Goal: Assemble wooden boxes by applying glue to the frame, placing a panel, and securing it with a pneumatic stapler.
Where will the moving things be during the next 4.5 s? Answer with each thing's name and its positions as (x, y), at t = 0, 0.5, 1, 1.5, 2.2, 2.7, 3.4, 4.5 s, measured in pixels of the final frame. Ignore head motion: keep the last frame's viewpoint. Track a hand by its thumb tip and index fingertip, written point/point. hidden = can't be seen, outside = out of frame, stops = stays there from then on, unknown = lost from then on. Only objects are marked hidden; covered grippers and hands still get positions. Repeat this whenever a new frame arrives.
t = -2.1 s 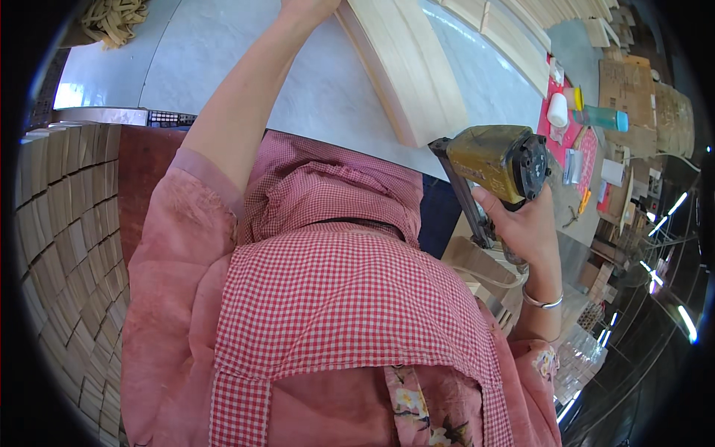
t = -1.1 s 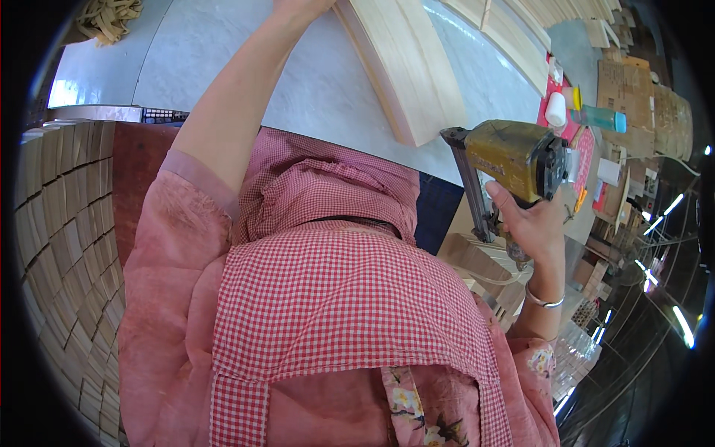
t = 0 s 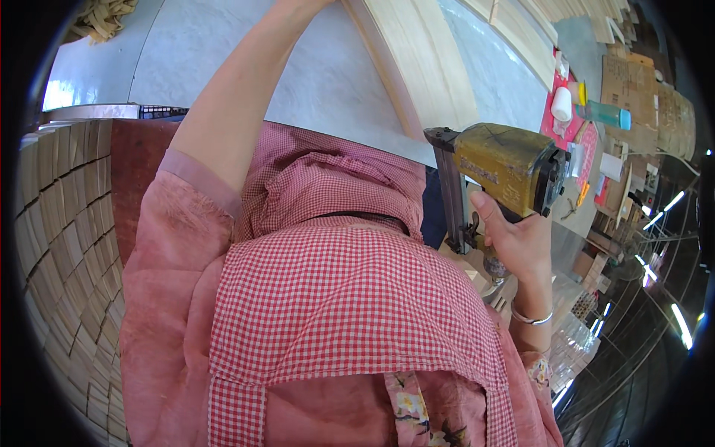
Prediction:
open wooden box: (416, 65) (435, 74) (449, 80) (437, 82) (425, 84) (425, 86) (419, 74) (419, 74)
yellow pneumatic stapler: (499, 175) (524, 201) (548, 187) (535, 155) (511, 170) (460, 168) (455, 141) (575, 150)
left hand: outside (417, 32)/(437, 6) (447, 104)/(456, 57) (407, 110)/(415, 66) (358, 126)/(371, 47) (358, 125)/(368, 51) (360, 120)/(347, 36) (358, 115)/(328, 30)
right hand: (475, 192)/(488, 179) (503, 215)/(511, 204) (525, 201)/(530, 199) (516, 170)/(519, 169) (486, 191)/(499, 177) (435, 195)/(451, 176) (427, 172)/(449, 146) (547, 172)/(558, 165)

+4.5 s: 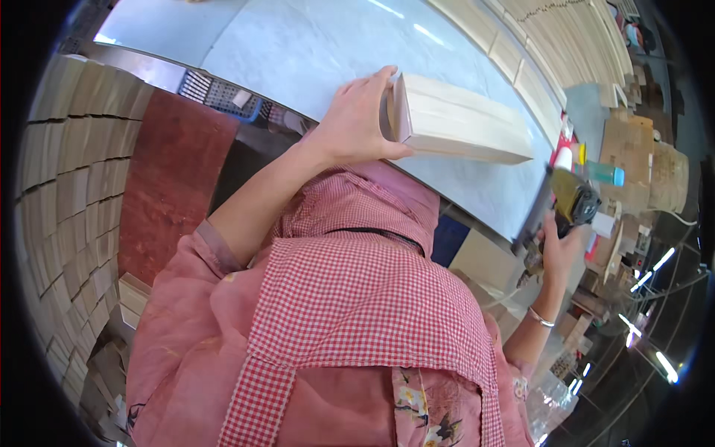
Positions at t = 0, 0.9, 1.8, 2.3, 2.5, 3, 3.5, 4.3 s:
open wooden box: (460, 121) (438, 90) (435, 94) (432, 93) (432, 93) (434, 94) (436, 83) (433, 80)
yellow pneumatic stapler: (572, 199) (538, 206) (540, 220) stops
left hand: (404, 145)/(395, 68) (365, 49)/(347, 42) (360, 57)/(357, 45) (352, 55)/(340, 67) (347, 55)/(337, 70) (346, 47)/(336, 66) (451, 154)/(457, 127) (456, 139)/(451, 131)
right hand: (547, 217)/(557, 213) (535, 222)/(542, 219) (497, 128)/(490, 120) (497, 124)/(486, 128) (495, 123)/(484, 131) (493, 123)/(483, 138) (490, 135)/(476, 147) (471, 136)/(464, 141)

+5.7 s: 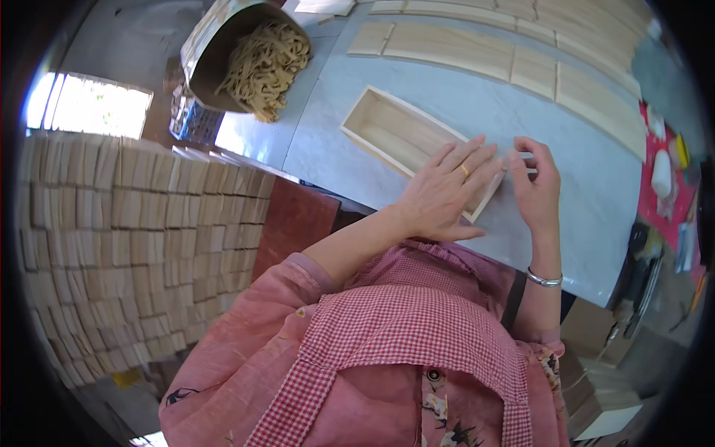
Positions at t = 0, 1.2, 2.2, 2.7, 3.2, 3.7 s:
open wooden box: (416, 148) (412, 144) (422, 116) (384, 123) (399, 104) (378, 126)
left hand: (483, 225)/(501, 163) (385, 193)/(411, 168) (403, 182)/(407, 136) (393, 177)/(402, 144) (387, 151)/(397, 124) (375, 138)/(385, 103)
right hand: (507, 159)/(507, 163) (476, 182)/(473, 185) (454, 180)/(461, 150) (438, 195)/(451, 166) (427, 201)/(445, 170) (370, 160)/(345, 120)

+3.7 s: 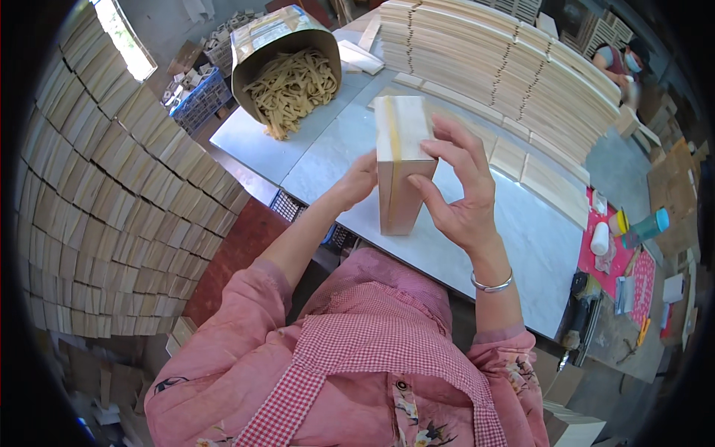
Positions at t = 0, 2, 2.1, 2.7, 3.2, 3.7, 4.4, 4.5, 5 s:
open wooden box: (403, 165) (398, 174) (402, 173) (395, 173) (417, 149) (412, 153) (410, 155) (409, 155) (420, 147)
wooden-handled hammer: (632, 261) (632, 261) (632, 261) (632, 261) (650, 258) (669, 253) (519, 174) (511, 177) (530, 153)
left hand: (381, 179)/(396, 154) (354, 162)/(375, 144) (353, 162)/(374, 144) (353, 157)/(350, 141) (400, 185)/(409, 159) (414, 183)/(412, 153) (423, 180)/(429, 145) (423, 180)/(428, 147) (432, 176)/(437, 145)
right hand: (414, 180)/(423, 143) (601, 313)/(605, 312) (604, 313)/(608, 313) (613, 288)/(621, 283) (620, 256)/(631, 239) (655, 262)/(651, 266) (549, 256)/(549, 228) (550, 255)/(550, 217) (559, 255)/(568, 199)

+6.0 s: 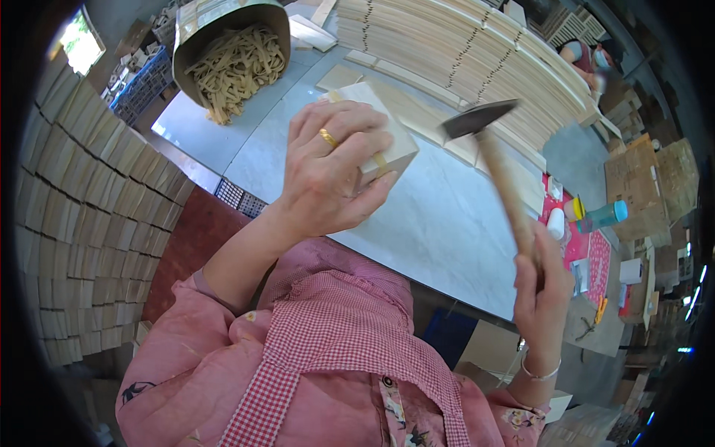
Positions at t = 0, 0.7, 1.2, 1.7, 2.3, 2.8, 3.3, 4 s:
open wooden box: (377, 139) (358, 168) (386, 158) (376, 143) (389, 136) (374, 139) (376, 144) (379, 151)
yellow pneumatic stapler: (537, 280) (537, 280) (537, 280) (540, 276) (557, 211) (518, 121) (508, 118) (553, 221)
wooden-handled hammer: (500, 173) (585, 265) (585, 287) (583, 308) stops
left hand: (381, 173)/(387, 143) (323, 166)/(345, 112) (358, 177)/(370, 120) (391, 173)/(398, 120) (412, 157)/(411, 114) (412, 156)/(410, 116) unknown
right hand: (525, 257)/(527, 231) (572, 278)/(575, 278) (583, 305)/(585, 305) (531, 293)/(548, 283) (556, 238)/(570, 214) (534, 173)/(556, 130) (527, 174)/(551, 142) (540, 236)/(561, 206)

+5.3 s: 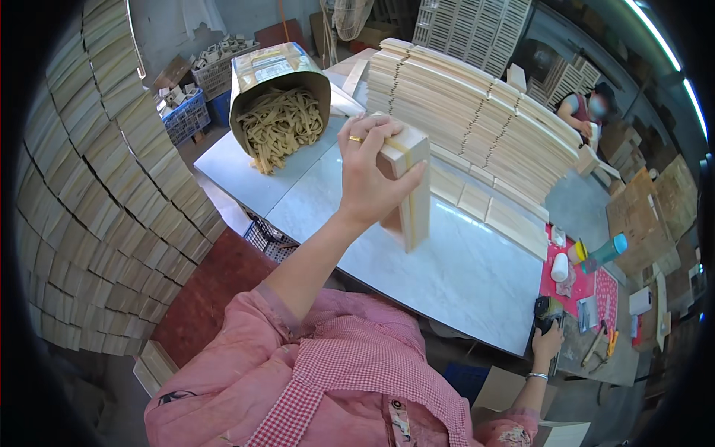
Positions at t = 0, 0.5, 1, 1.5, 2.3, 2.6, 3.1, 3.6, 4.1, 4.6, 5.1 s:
open wooden box: (404, 184) (413, 198) (378, 234) (365, 231) (203, 322) (188, 351) (183, 355) (181, 359) hidden hidden hidden
left hand: (413, 165)/(402, 131) (417, 163)/(405, 131) (343, 193)/(330, 175) (383, 294)/(383, 279) (221, 362)/(216, 353) (211, 377)/(208, 373) (209, 380)/(209, 380) (205, 379)/(191, 368) (279, 250)/(283, 228) (358, 170)/(378, 150) (335, 169)/(334, 167)
right hand: (539, 331)/(555, 319) (416, 272)/(449, 239) (405, 269)/(409, 264) (423, 283)/(422, 278) (423, 275)/(423, 271) (428, 273)/(429, 269) (433, 273)/(434, 269) (483, 248)/(489, 232) (517, 249)/(516, 232) (515, 253)/(514, 240) (523, 252)/(530, 250)

